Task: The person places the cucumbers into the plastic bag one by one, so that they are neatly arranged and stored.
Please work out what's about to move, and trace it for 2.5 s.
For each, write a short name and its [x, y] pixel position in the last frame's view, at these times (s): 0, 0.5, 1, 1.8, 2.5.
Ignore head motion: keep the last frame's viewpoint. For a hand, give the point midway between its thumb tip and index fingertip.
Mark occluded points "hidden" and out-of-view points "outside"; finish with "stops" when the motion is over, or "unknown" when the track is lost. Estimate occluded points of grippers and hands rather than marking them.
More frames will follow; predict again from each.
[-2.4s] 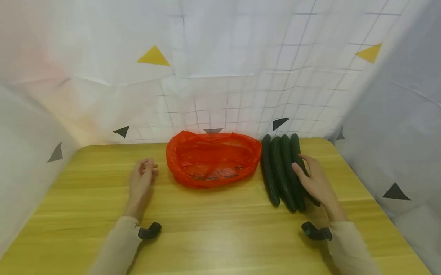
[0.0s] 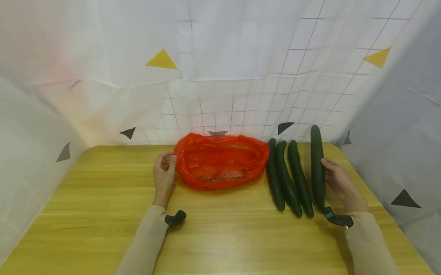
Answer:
long dark green cucumber: hidden hidden [325, 143] [311, 126] [289, 124]

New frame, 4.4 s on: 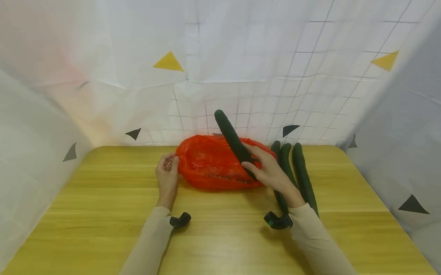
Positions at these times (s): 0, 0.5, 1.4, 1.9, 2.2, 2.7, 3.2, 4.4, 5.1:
long dark green cucumber: [236, 145] [225, 152] [219, 169] [222, 168] [221, 170] [222, 173] [224, 177] [228, 180] [230, 180]
right hand: [246, 154] [236, 157] [228, 169] [230, 168] [229, 170] [228, 173] [227, 177] [228, 181] [233, 179]

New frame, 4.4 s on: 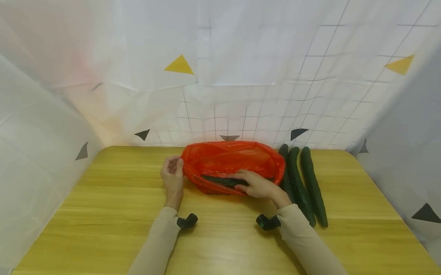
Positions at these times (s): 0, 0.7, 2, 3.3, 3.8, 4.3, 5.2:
right hand: [235, 183] [240, 182] [281, 160] [317, 165] [314, 171] stops

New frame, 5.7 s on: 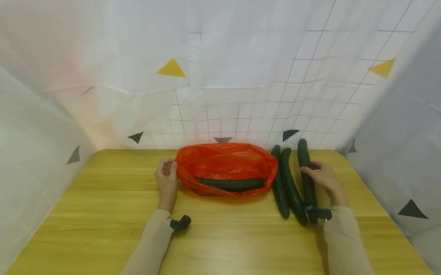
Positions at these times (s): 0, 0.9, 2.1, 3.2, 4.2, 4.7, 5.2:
long dark green cucumber: [307, 180] [312, 162] [319, 134] [299, 130] [273, 139] [267, 144] [255, 151]
right hand: [310, 165] [318, 150] [321, 137] [297, 137] [275, 144] [270, 147] [260, 153]

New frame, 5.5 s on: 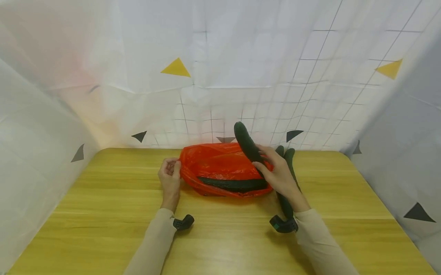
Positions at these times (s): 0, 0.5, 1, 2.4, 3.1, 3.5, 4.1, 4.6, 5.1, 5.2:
long dark green cucumber: [253, 153] [245, 155] [239, 157] [232, 164] [230, 168] [230, 170] [230, 174] stops
right hand: [259, 156] [250, 157] [244, 160] [236, 165] [231, 167] [230, 170] [229, 173] stops

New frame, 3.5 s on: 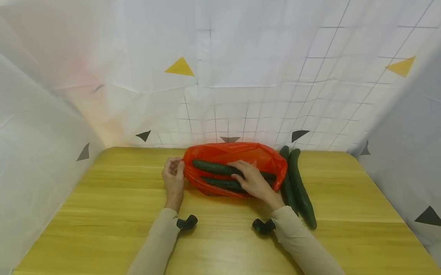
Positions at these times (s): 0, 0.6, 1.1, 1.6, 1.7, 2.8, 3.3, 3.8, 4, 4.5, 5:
right hand: [234, 171] [233, 173] [234, 173] [234, 174] [234, 174] [240, 170] [267, 153] [290, 147] [297, 149] [308, 157] [309, 162]

